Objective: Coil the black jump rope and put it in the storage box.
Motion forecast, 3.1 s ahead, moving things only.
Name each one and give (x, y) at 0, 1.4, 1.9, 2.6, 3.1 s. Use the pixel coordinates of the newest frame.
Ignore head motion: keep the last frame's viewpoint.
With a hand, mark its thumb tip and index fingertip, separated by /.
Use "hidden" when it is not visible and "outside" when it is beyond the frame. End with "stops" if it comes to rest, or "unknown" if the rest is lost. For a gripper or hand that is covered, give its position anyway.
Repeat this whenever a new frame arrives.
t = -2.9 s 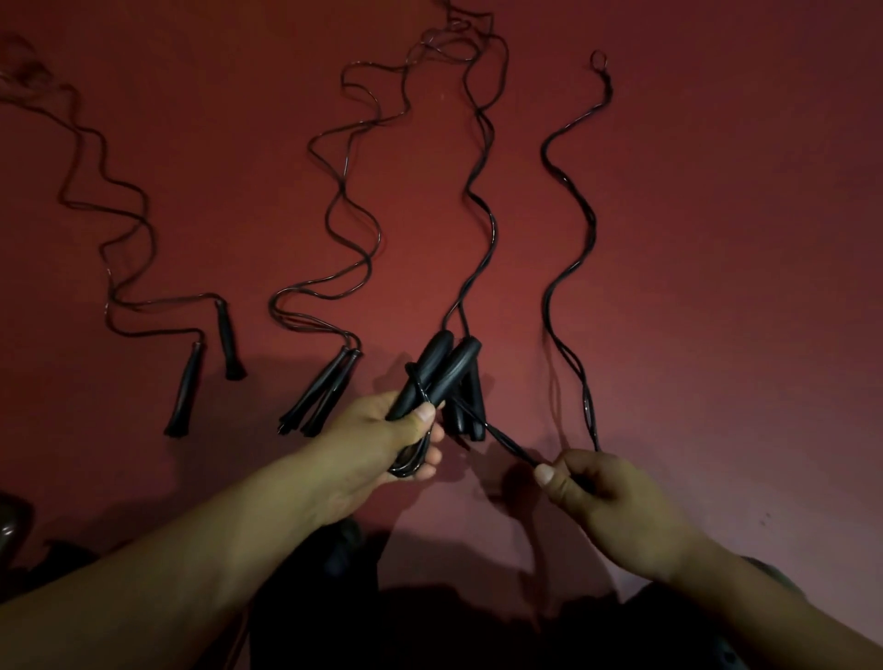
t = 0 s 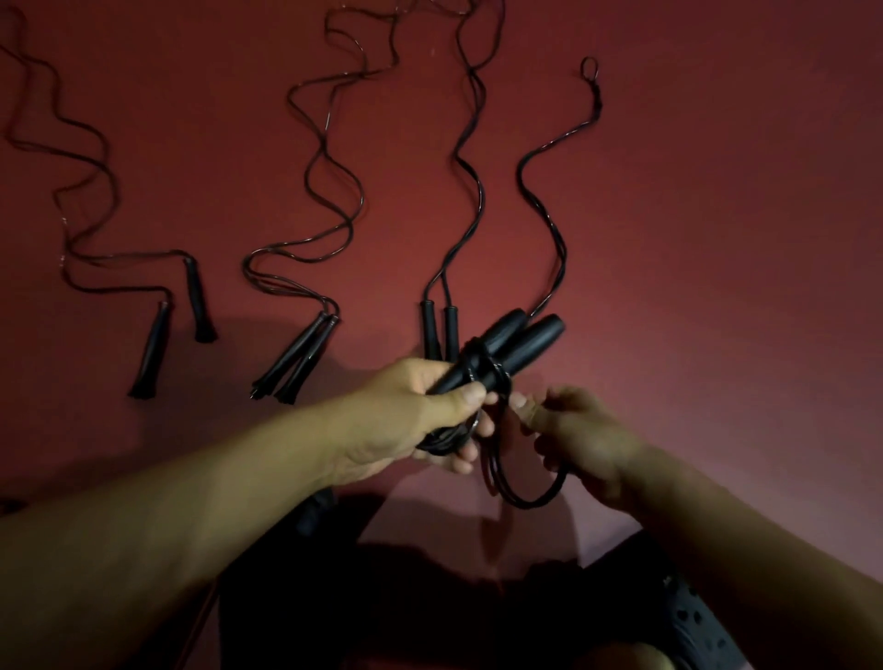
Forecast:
black jump rope: (486, 362) (472, 426) (518, 451) (470, 368) (432, 361)
left hand: (482, 393)/(492, 412) (461, 453)/(452, 448) (499, 475)/(469, 464) (459, 396)/(453, 411) (425, 378)/(416, 395)
right hand: (506, 399)/(516, 416) (490, 368)/(486, 393) (514, 369)/(517, 369) (509, 402)/(512, 438) (487, 420)/(488, 445)

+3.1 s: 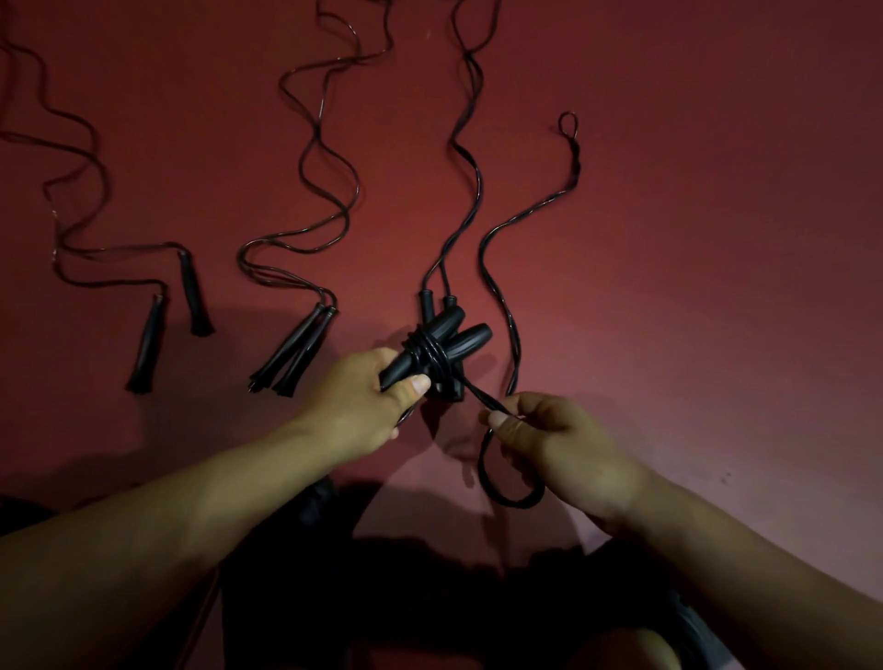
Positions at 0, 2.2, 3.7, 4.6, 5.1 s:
black jump rope: (430, 354) (484, 361) (428, 355) (478, 411) (527, 440)
left hand: (424, 371)/(415, 388) (461, 398)/(463, 409) (413, 374)/(412, 388) (451, 429)/(446, 433) (485, 459)/(473, 453)
right hand: (487, 413)/(489, 438) (512, 392)/(540, 413) (512, 406)/(508, 426) (499, 367)/(495, 371) (530, 363)/(530, 360)

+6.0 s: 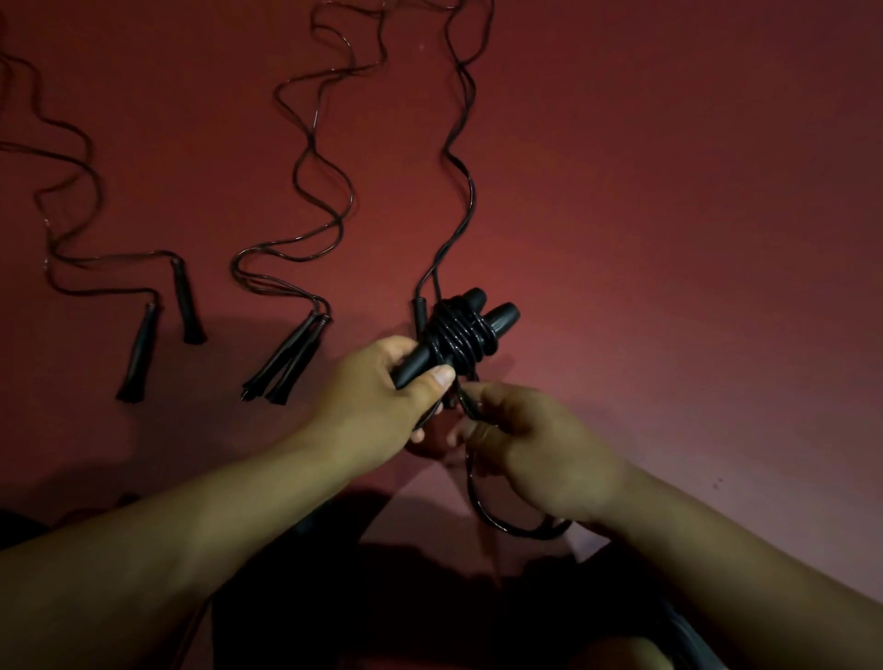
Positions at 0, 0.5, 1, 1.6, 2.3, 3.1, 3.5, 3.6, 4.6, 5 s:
black jump rope: (458, 333) (427, 331) (429, 355) (446, 370) (534, 458) (461, 326) (444, 348) (445, 347) (480, 439) (509, 480)
left hand: (446, 364)/(446, 372) (422, 363)/(412, 358) (412, 385)/(406, 378) (431, 399)/(424, 391) (480, 474)/(503, 433) (443, 367)/(435, 370) (426, 386)/(410, 382) (427, 386)/(408, 381) (447, 468)/(444, 445) (459, 489)/(474, 473)
right hand: (459, 425)/(435, 419) (449, 441)/(438, 439) (454, 427)/(473, 438) (473, 404)/(481, 424) (516, 376)/(509, 365) (473, 412)/(474, 420) (461, 425)/(461, 434) (458, 427)/(458, 436) (489, 386)/(495, 408) (486, 394)/(500, 385)

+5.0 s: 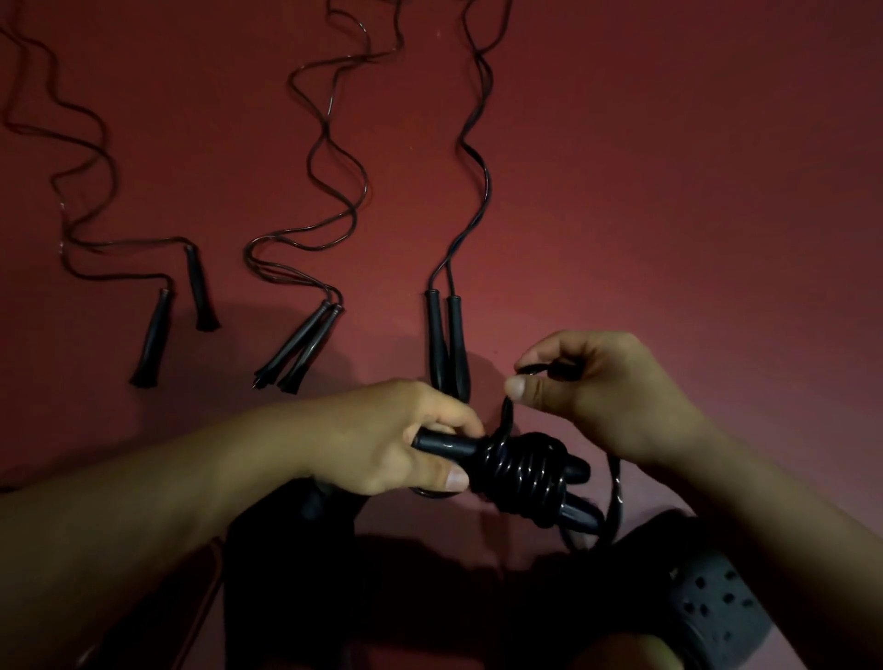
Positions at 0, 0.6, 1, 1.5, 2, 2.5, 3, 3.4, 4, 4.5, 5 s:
black jump rope: (524, 474) (540, 390) (498, 364) (457, 337) (426, 354) (439, 371) (505, 430) (565, 473) (556, 363) (491, 341) (447, 354)
left hand: (474, 481)/(489, 465) (488, 420)/(505, 421) (465, 388)/(457, 393) (434, 367)/(421, 363) (399, 376)/(384, 366) (411, 378)/(402, 375) (467, 440)/(454, 429) (514, 470)/(493, 468) (513, 386)/(495, 405) (463, 356)/(454, 387) (428, 374)/(411, 384)
right hand: (503, 387)/(517, 378) (502, 417)/(493, 426) (472, 413)/(474, 454) (453, 442)/(452, 465) (478, 408)/(481, 444) (466, 411)/(466, 442) (516, 351)/(509, 373) (522, 367)/(528, 391) (520, 403)/(538, 416) (483, 403)/(493, 448) (469, 432)/(469, 443)

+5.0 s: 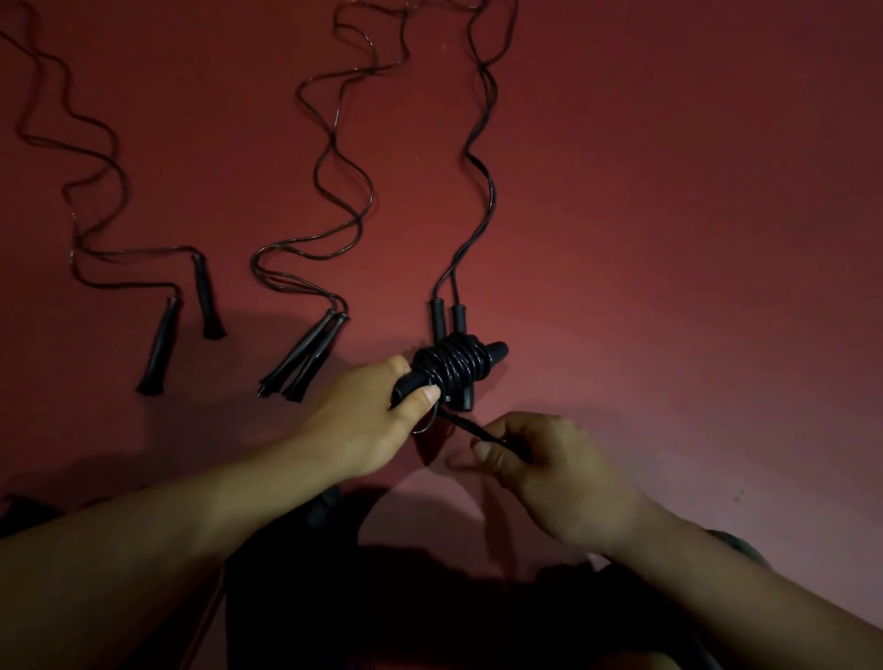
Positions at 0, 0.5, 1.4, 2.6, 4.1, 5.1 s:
black jump rope: (453, 365) (453, 394) (559, 484) (496, 373) (519, 468) (436, 448)
left hand: (433, 384)/(416, 395) (434, 408)/(414, 404) (504, 480)/(495, 477) (466, 374)/(448, 406) (470, 419)/(493, 424) (446, 339)/(497, 391)
right hand: (474, 443)/(474, 455) (481, 433)/(496, 452) (510, 384)/(515, 394) (472, 447)/(476, 458) (493, 417)/(524, 414) (463, 395)/(464, 408)

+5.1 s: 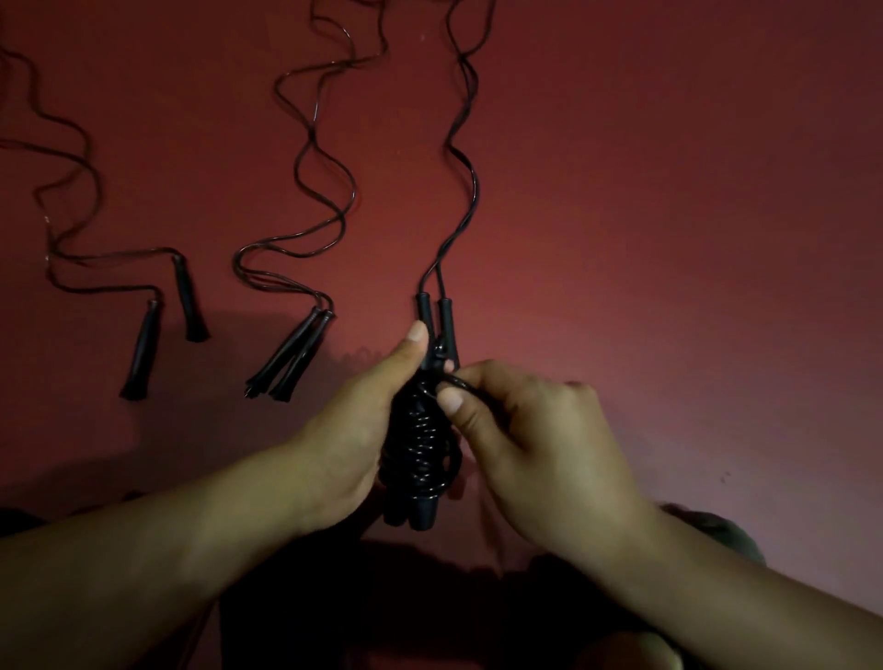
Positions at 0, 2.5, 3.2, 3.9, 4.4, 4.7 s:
black jump rope: (421, 442) (434, 442) (453, 384) (446, 383) (463, 394) (450, 395)
left hand: (427, 332)/(482, 383) (492, 361)/(510, 403) (492, 358)/(470, 387) (488, 393)/(443, 399) (499, 414)/(469, 399) (478, 416)/(453, 404)
right hand: (445, 388)/(447, 401) (491, 330)/(494, 365) (511, 330)/(520, 385) (479, 346)/(469, 382) (494, 379)/(486, 393) (495, 373)/(498, 382)

